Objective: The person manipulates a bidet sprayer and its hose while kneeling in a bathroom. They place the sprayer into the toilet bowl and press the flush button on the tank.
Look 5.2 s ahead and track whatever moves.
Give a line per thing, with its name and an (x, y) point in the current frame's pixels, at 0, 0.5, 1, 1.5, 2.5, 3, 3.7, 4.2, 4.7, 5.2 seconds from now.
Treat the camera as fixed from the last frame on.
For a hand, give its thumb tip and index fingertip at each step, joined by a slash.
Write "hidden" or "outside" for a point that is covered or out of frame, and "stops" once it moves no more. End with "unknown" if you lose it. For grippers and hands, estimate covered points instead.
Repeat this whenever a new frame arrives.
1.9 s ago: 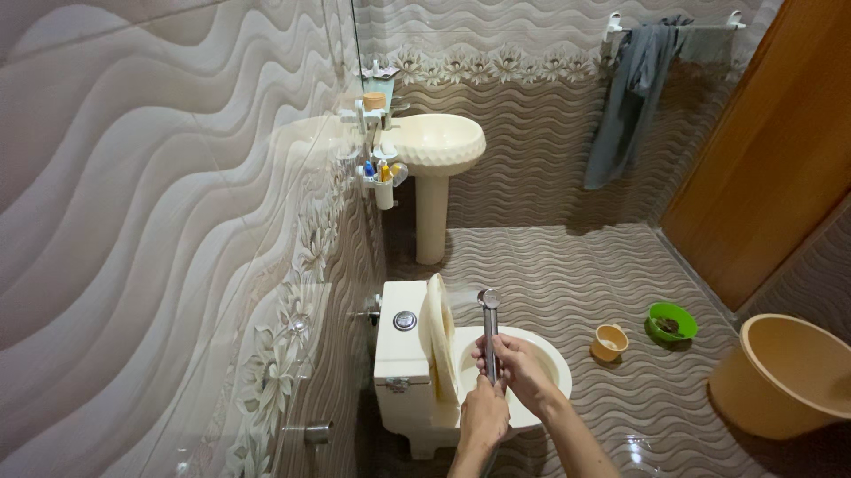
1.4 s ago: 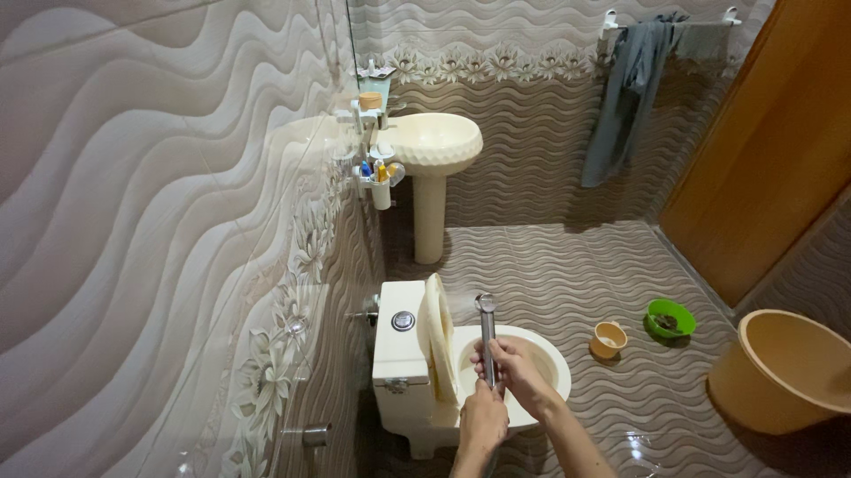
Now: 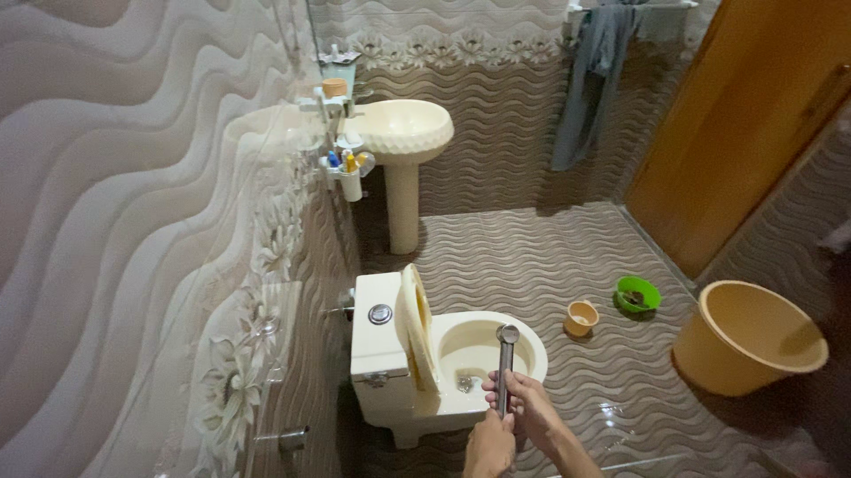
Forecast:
chrome bidet sprayer with hose: (505, 369) (526, 387) (538, 395) (554, 398) (523, 428) (508, 433) (501, 441) (496, 438) (494, 426) (504, 397)
left hand: (509, 415)/(497, 418) (528, 436)/(515, 435) (538, 442)/(524, 444) (548, 448)/(537, 446) outside outside outside outside outside (511, 448)/(497, 448)
right hand: (507, 371)/(490, 377) (527, 391)/(514, 396) (538, 400)/(525, 404) (554, 404)/(541, 406) (525, 431)/(510, 441) (512, 436)/(495, 444) (506, 446)/(487, 451) (499, 444)/(482, 450) (498, 428)/(481, 435) (507, 403)/(490, 408)

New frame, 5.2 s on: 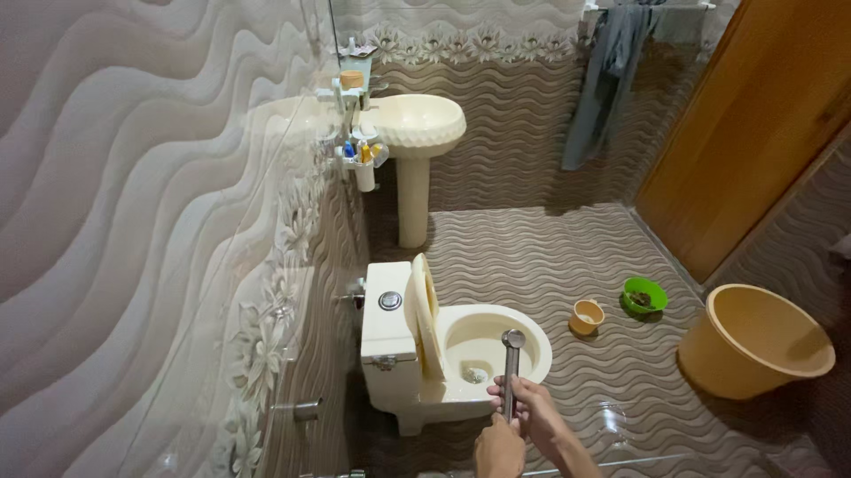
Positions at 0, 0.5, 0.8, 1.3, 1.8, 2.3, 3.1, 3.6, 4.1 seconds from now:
chrome bidet sprayer with hose: (511, 373) (511, 360) (506, 354) (510, 349) (532, 345) (547, 349) (498, 353) (469, 349) (453, 346)
left hand: (517, 420)/(503, 421) (519, 406)/(504, 408) (513, 397)/(498, 398) (517, 393)/(502, 396) (535, 388)/(519, 389) (548, 392)/(536, 396) (502, 400)/(495, 400) (480, 398)/(473, 391) (463, 391)/(454, 391)
right hand: (514, 377)/(497, 383) (513, 362)/(499, 369) (508, 354)/(493, 361) (512, 349)/(497, 357) (535, 347)/(520, 351) (550, 351)/(535, 353) (500, 355)/(490, 361) (470, 350)/(460, 360) (454, 347)/(443, 357)

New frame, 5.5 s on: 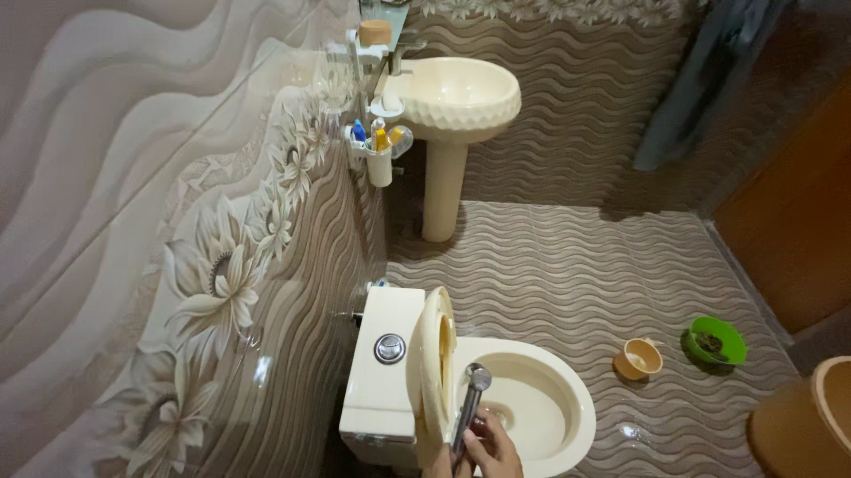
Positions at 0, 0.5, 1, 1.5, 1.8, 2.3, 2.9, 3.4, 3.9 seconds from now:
chrome bidet sprayer with hose: (468, 409) (473, 368) (471, 335) (461, 324) (467, 331) (470, 337) (504, 365) (534, 388) (543, 390)
cream toilet seat ring: (445, 368) (445, 368) (445, 368) (446, 334) (449, 336) (479, 356) (520, 365) (533, 374) (535, 376)
left hand: (468, 437)/(447, 413) (469, 398)/(457, 400) (461, 370)/(453, 348) (454, 362)/(444, 337) (456, 364)/(452, 344) (473, 359)/(463, 362) (509, 381)/(499, 389) (538, 404)/(527, 411) (545, 408)/(534, 417)
right hand: (467, 433)/(471, 408) (483, 387)/(478, 374) (470, 363)/(465, 348) (455, 353)/(449, 354) (454, 364)/(451, 361) (492, 354)/(490, 360) (555, 389)/(582, 369) (566, 412)/(586, 384) (558, 422)/(582, 395)

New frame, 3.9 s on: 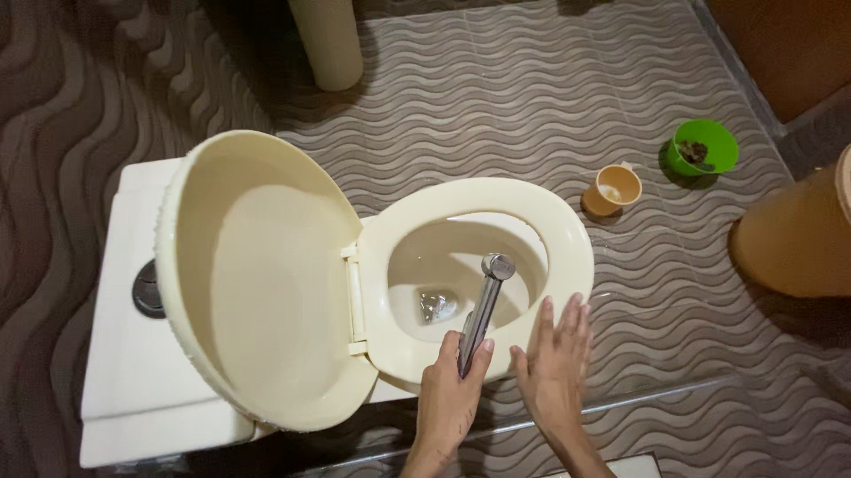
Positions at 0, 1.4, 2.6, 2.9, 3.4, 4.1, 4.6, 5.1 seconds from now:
chrome bidet sprayer with hose: (483, 311) (485, 317) (502, 310) (500, 324) (502, 330) (502, 336) (522, 340) (503, 345)
cream toilet seat ring: (475, 279) (453, 284) stops
left hand: (488, 343)/(472, 356) (488, 346)/(470, 349) (493, 345)/(484, 331) (486, 362)/(479, 354) (475, 376)/(470, 380) (469, 379)/(464, 393) (484, 390)/(476, 387) (471, 408)/(464, 405)
right hand: (515, 346)/(551, 299) (490, 351)/(508, 314) (503, 316)/(477, 322) (498, 331)/(478, 335) (497, 332)/(484, 335) (500, 336)/(486, 337) (524, 343)/(504, 336) (499, 355)/(481, 343)

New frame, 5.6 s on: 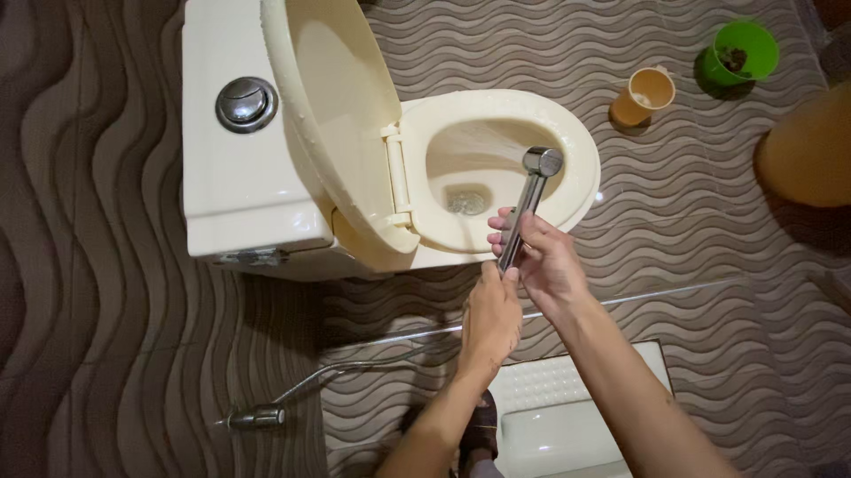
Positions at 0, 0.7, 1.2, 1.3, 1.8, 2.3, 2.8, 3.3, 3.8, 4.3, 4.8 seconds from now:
chrome bidet sprayer with hose: (525, 210) (502, 235) (538, 278) (553, 286) (647, 283) (689, 253) (681, 216) (601, 196) (646, 169) (660, 205) (603, 254)
left hand: (511, 269)/(503, 276) (496, 300)/(487, 308) (521, 351)/(509, 365) (535, 356)/(521, 365) (604, 354)/(582, 367) (636, 325)/(608, 331) (629, 301)/(599, 306) (579, 300)/(550, 311) (613, 288)/(576, 279) (635, 347)/(588, 330) (592, 412)/(552, 382)
right hand: (528, 211)/(503, 213) (504, 242)/(481, 240) (539, 283)/(515, 283) (554, 288)/(527, 288) (647, 290)/(609, 283) (699, 258)/(653, 247) (685, 224)/(637, 219) (606, 198)/(563, 207) (640, 172)/(602, 187) (670, 209)/(607, 222) (598, 264)/(556, 265)

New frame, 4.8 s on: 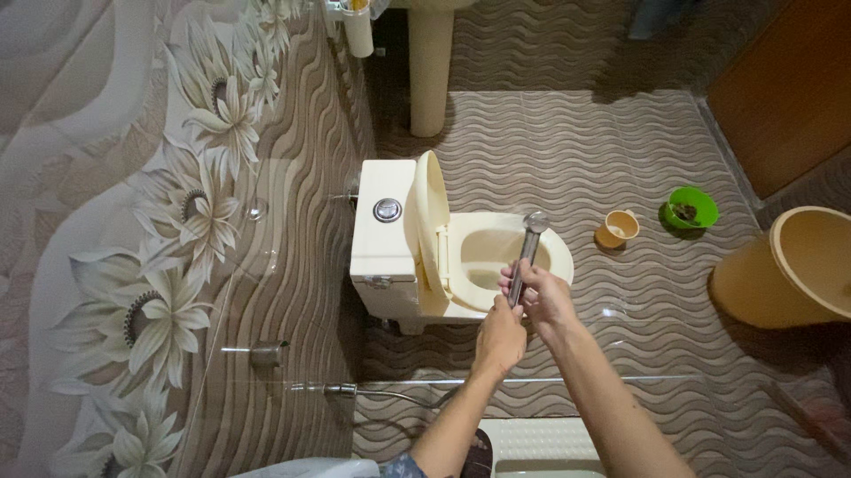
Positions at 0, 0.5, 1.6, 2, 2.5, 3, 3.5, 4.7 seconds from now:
chrome bidet sprayer with hose: (525, 259) (504, 260) (508, 242) (516, 244) (517, 259) (515, 262) (479, 252) (413, 230)
left hand: (518, 307)/(508, 305) (508, 305)/(494, 307) (509, 283)/(491, 287) (518, 287)/(500, 290) (526, 302)/(509, 309) (522, 306)/(504, 309) (482, 297)/(472, 298) (425, 257)/(405, 249)
right hand: (523, 262)/(513, 266) (506, 259)/(488, 268) (515, 244)/(492, 246) (524, 245)/(499, 249) (523, 259)/(500, 268) (522, 262)/(496, 269) (487, 249)/(464, 254) (421, 269)/(422, 240)

